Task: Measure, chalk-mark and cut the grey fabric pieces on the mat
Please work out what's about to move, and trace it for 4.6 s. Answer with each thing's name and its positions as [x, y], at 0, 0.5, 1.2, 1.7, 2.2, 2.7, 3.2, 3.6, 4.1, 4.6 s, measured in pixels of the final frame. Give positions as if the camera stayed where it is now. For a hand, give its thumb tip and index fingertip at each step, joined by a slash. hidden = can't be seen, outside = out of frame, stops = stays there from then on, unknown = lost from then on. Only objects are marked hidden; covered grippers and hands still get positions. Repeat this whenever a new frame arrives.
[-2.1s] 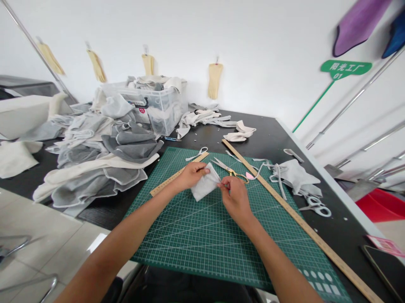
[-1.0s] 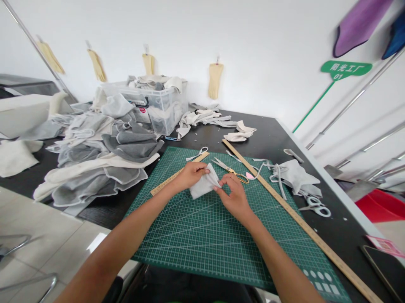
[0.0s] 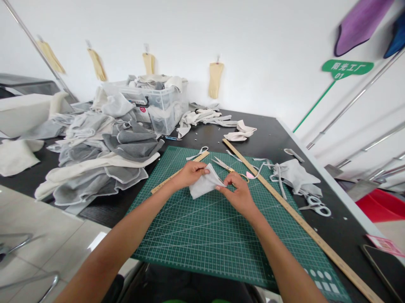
small light grey fabric piece: [206, 183] [208, 179] [219, 181] [221, 183] [221, 183] [223, 185] [223, 186] [222, 183] stops
left hand: [209, 171]/[202, 176] [207, 170]/[208, 175] [214, 182]/[217, 180] [217, 185]/[220, 183] [218, 186]/[221, 184] [219, 188]/[221, 187] [219, 189]/[222, 188] [218, 185]/[220, 183] [219, 188]/[223, 186] [211, 180]/[218, 178]
right hand: [218, 185]/[225, 187] [226, 180]/[227, 183] [223, 183]/[222, 178] [221, 187]/[220, 184] [222, 183]/[219, 178] [223, 185]/[223, 184] [224, 186]/[223, 184] [223, 182]/[224, 182] [229, 181]/[231, 184] [226, 179]/[233, 185]

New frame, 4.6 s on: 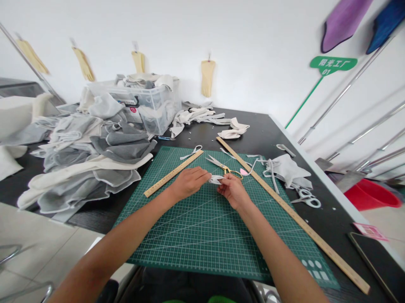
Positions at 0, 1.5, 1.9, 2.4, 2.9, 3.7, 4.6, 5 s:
small light grey fabric piece: [215, 179] [208, 187] [209, 189] [210, 193] [211, 193] [210, 195] [210, 189] [210, 189]
left hand: [204, 178]/[211, 176] [214, 175]/[209, 179] [215, 177]/[209, 184] [216, 181]/[208, 188] [216, 183]/[213, 188] [219, 181]/[210, 188] [213, 176]/[218, 177] [213, 176]/[216, 177]
right hand: [219, 177]/[226, 182] [221, 178]/[215, 173] [217, 180]/[213, 175] [217, 178]/[217, 177] [220, 176]/[220, 176] [218, 178]/[219, 180] [221, 181]/[213, 180] [218, 180]/[218, 174]

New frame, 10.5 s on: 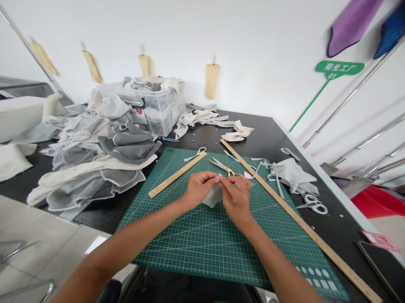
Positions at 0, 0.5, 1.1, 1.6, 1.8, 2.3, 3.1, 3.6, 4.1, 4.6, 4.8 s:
small light grey fabric piece: [213, 194] [215, 195] [215, 198] [213, 198] [213, 197] [212, 181] [208, 183] [208, 182] [207, 182] [209, 183] [211, 183]
left hand: [219, 179]/[220, 179] [223, 182]/[221, 183] [220, 176]/[215, 179] [214, 177]/[211, 179] [212, 177]/[211, 180] [204, 167]/[201, 169] [201, 171]/[199, 174] [202, 170]/[200, 173] [202, 171]/[200, 173] [206, 167]/[205, 172] [205, 167]/[204, 171]
right hand: [224, 183]/[218, 176] [225, 181]/[222, 180] [223, 179]/[224, 173] [220, 181]/[221, 185] [219, 182]/[222, 175] [217, 185]/[221, 171] [202, 213]/[198, 194] [195, 215]/[198, 191] [196, 225]/[196, 193] [201, 200]/[211, 175] [211, 189]/[209, 182]

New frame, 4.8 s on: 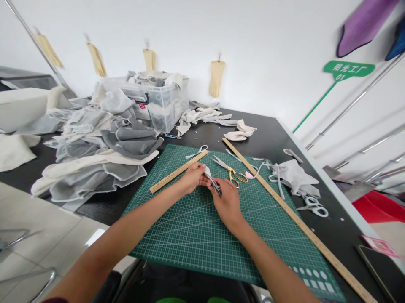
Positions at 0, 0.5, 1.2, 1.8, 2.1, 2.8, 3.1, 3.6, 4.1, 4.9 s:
small light grey fabric piece: [212, 181] [215, 183] [214, 184] [220, 195] [223, 191] [225, 191] [226, 192] [227, 190] [228, 188] [226, 182]
left hand: [207, 164]/[206, 169] [209, 164]/[206, 170] [213, 170]/[208, 169] [223, 183]/[220, 173] [222, 183]/[219, 174] [218, 180]/[214, 183] [219, 184]/[215, 186] [218, 177]/[216, 182] [220, 181]/[224, 187] [229, 191]/[221, 181]
right hand: [212, 187]/[210, 180] [223, 179]/[221, 178] [221, 178]/[223, 181] [224, 177]/[225, 182] [232, 175]/[231, 176] [231, 177]/[229, 177] [231, 176]/[230, 176] stops

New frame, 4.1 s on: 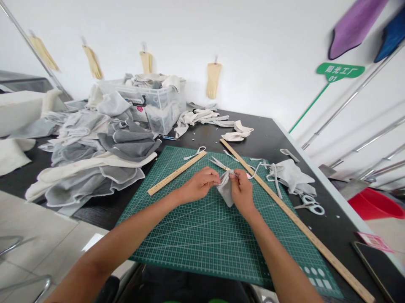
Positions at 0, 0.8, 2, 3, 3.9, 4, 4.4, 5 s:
small light grey fabric piece: [226, 189] [224, 183] [221, 189] [220, 192] [220, 195] stops
left hand: [218, 182]/[222, 187] [226, 192]/[219, 182] [222, 180]/[215, 182] [224, 183]/[218, 183] [219, 175]/[217, 173] [217, 173]/[216, 171] [219, 185]/[219, 181] [220, 184]/[219, 186]
right hand: [232, 175]/[230, 175] [231, 178]/[230, 176] [227, 179]/[226, 178] [223, 179]/[223, 184] [220, 179]/[221, 181] stops

